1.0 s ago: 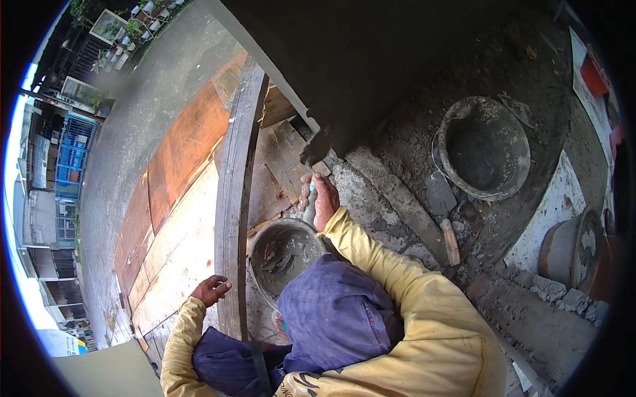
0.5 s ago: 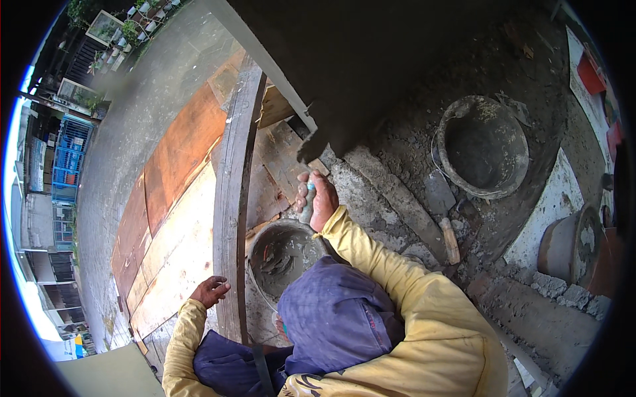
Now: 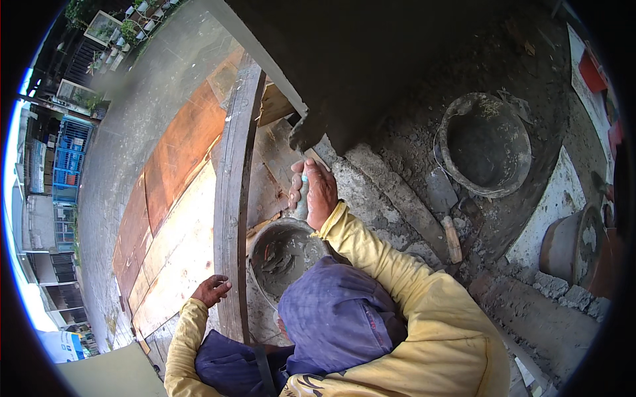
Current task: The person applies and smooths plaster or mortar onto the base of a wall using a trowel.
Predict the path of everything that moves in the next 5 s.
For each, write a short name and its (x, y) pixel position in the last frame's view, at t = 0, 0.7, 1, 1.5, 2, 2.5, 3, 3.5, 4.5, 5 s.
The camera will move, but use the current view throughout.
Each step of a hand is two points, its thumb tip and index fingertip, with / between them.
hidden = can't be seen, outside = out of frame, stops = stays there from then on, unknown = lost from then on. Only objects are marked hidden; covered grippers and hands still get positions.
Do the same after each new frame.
metal trowel with a teal handle: (303, 155) (291, 149) (259, 139) (308, 154) (294, 135) (293, 127) (305, 150) (314, 154) (257, 94) (330, 152)
left hand: (230, 285)/(225, 280) (230, 284)/(225, 279) (231, 282)/(227, 276) (231, 279)/(227, 273) (231, 275)/(227, 270) (234, 273)/(230, 267) (230, 277)/(226, 271) (230, 278)/(226, 273) (237, 267)/(234, 261) (259, 259)/(262, 258)
right hand: (311, 161)/(296, 170) (311, 156)/(288, 168) (283, 151)/(257, 169) (318, 155)/(302, 165) (305, 136)/(289, 148) (305, 130)/(286, 145) (315, 156)/(301, 165) (326, 161)/(309, 169) (271, 89)/(255, 114) (338, 175)/(331, 175)

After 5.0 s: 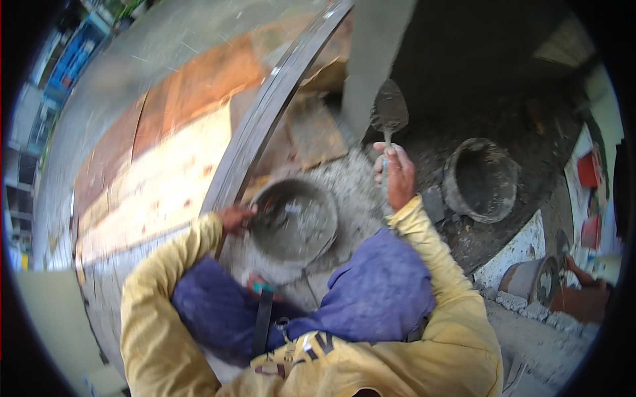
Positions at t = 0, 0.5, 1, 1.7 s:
metal trowel with a teal handle: (388, 129) (308, 202) (341, 194) (430, 51)
left hand: (257, 209)/(256, 211) (275, 202)/(269, 206) (261, 211)/(260, 211) (243, 216)/(245, 206)
right hand: (389, 148)/(377, 149) (327, 204)/(326, 200) (358, 208)/(357, 193) (436, 78)/(430, 90)

